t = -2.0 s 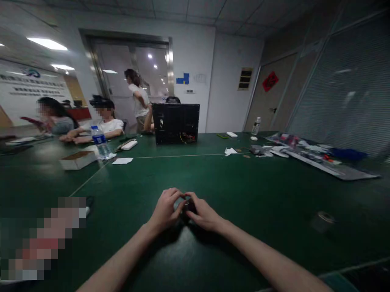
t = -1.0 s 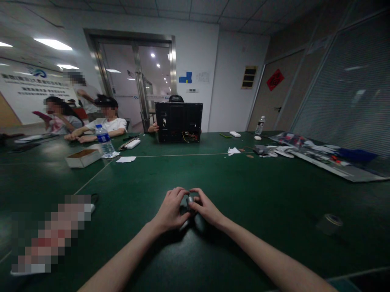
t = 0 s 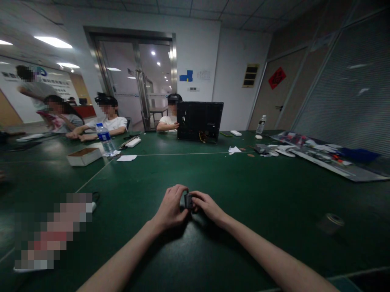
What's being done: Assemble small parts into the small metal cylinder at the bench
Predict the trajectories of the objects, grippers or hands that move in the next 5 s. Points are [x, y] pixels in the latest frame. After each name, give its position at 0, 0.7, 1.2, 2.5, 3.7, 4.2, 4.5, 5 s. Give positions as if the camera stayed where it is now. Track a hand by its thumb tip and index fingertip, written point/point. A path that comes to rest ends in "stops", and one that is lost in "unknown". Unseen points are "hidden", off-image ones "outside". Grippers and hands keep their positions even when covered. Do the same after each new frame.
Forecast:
left hand: [185, 208]/[190, 193] [184, 210]/[192, 196] [187, 206]/[193, 198] [185, 198]/[191, 195] [195, 209]/[193, 197] [185, 206]/[191, 198] [186, 207]/[191, 201] [192, 209]/[191, 205]
right hand: [191, 199]/[187, 197] [188, 203]/[186, 198] [189, 205]/[188, 194] [191, 205]/[190, 194] [195, 193]/[194, 196] [192, 204]/[192, 198] [192, 207]/[189, 202] [191, 205]/[189, 205]

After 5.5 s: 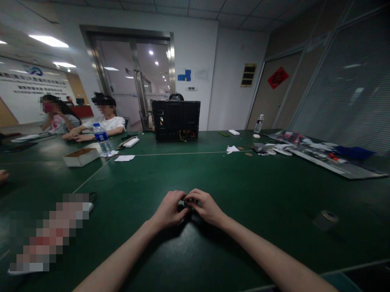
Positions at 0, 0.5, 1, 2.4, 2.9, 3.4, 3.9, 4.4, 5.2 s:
left hand: [188, 209]/[189, 204] [188, 208]/[189, 203] [188, 208]/[188, 203] [187, 208]/[188, 204] [187, 208]/[188, 204] [189, 204]/[191, 199] [185, 197]/[186, 189] [186, 201]/[189, 194] [187, 201]/[189, 196]
right hand: [189, 204]/[184, 203] [189, 204]/[187, 204] [190, 203]/[187, 202] [189, 204]/[189, 204] [188, 204]/[190, 204] [189, 202]/[186, 196] [188, 219]/[184, 191] [186, 216]/[185, 198] [190, 207]/[186, 193]

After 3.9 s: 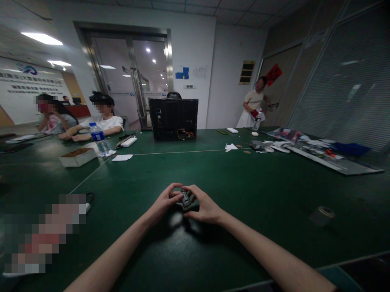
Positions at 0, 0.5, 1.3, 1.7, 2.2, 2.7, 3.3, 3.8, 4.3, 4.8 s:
small dark metal cylinder with white end: [186, 200] [186, 202] [184, 197] [186, 201] [184, 202] [184, 203] [268, 181] [284, 191] stops
left hand: [183, 195]/[184, 188] [184, 199]/[188, 193] [186, 200]/[187, 195] [188, 207]/[190, 200] [186, 207]/[187, 200] [187, 207]/[186, 199] [188, 205]/[186, 194] [188, 207]/[187, 194] [187, 207]/[187, 199] [185, 206]/[187, 202]
right hand: [186, 217]/[182, 189] [185, 215]/[183, 196] [188, 206]/[184, 191] [191, 192]/[190, 193] [194, 206]/[190, 203] [185, 208]/[184, 202] [266, 181]/[266, 178] [281, 189]/[285, 187] [241, 189]/[241, 180] [190, 203]/[189, 205]

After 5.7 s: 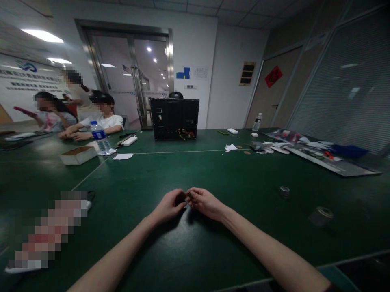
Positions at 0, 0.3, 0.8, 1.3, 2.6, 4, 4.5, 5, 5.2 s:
right hand: [191, 193]/[188, 195] [192, 193]/[188, 195] [191, 192]/[189, 195] [191, 197]/[188, 197] [287, 183]/[286, 181] [286, 186]/[285, 186] [286, 186]/[286, 185] [286, 189]/[286, 187] [283, 189]/[285, 187]

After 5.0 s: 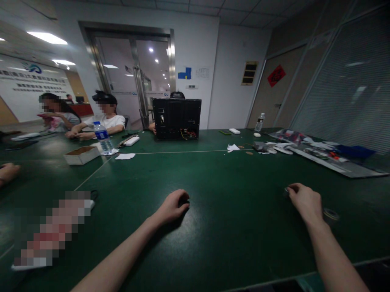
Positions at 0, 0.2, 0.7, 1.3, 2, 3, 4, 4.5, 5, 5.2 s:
larger silver metal cylinder housing: [330, 217] [330, 217] [327, 215] [204, 207] [190, 210] [186, 205] stops
left hand: [189, 205]/[190, 201] [189, 205]/[190, 200] [189, 205]/[190, 200] [187, 198]/[188, 201] [186, 194]/[187, 199] [188, 198]/[186, 199] stops
right hand: [290, 190]/[289, 188] [286, 190]/[289, 188] [315, 212]/[327, 214] [205, 218]/[198, 199] [191, 223]/[187, 208] [190, 220]/[182, 193] [190, 214]/[187, 192] [192, 212]/[187, 190] [191, 213]/[184, 191] [189, 214]/[185, 191]

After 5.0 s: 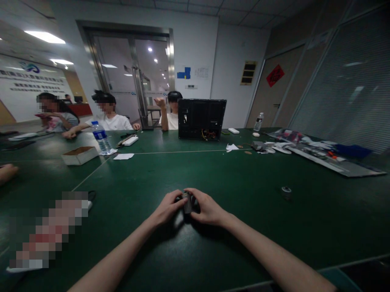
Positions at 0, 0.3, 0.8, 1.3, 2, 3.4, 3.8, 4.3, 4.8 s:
left hand: [187, 198]/[187, 202] [189, 198]/[189, 202] [190, 197]/[188, 206] [187, 190]/[189, 208] [187, 191]/[183, 209] [189, 196]/[195, 202] [185, 190]/[195, 204] [190, 197]/[198, 207] [193, 206]/[194, 201]
right hand: [192, 214]/[184, 191] [189, 214]/[186, 191] [189, 214]/[187, 191] [188, 209]/[187, 200] [187, 206]/[187, 205] [190, 199]/[190, 195] [192, 194]/[188, 194] [194, 192]/[189, 193] [192, 200]/[187, 199]

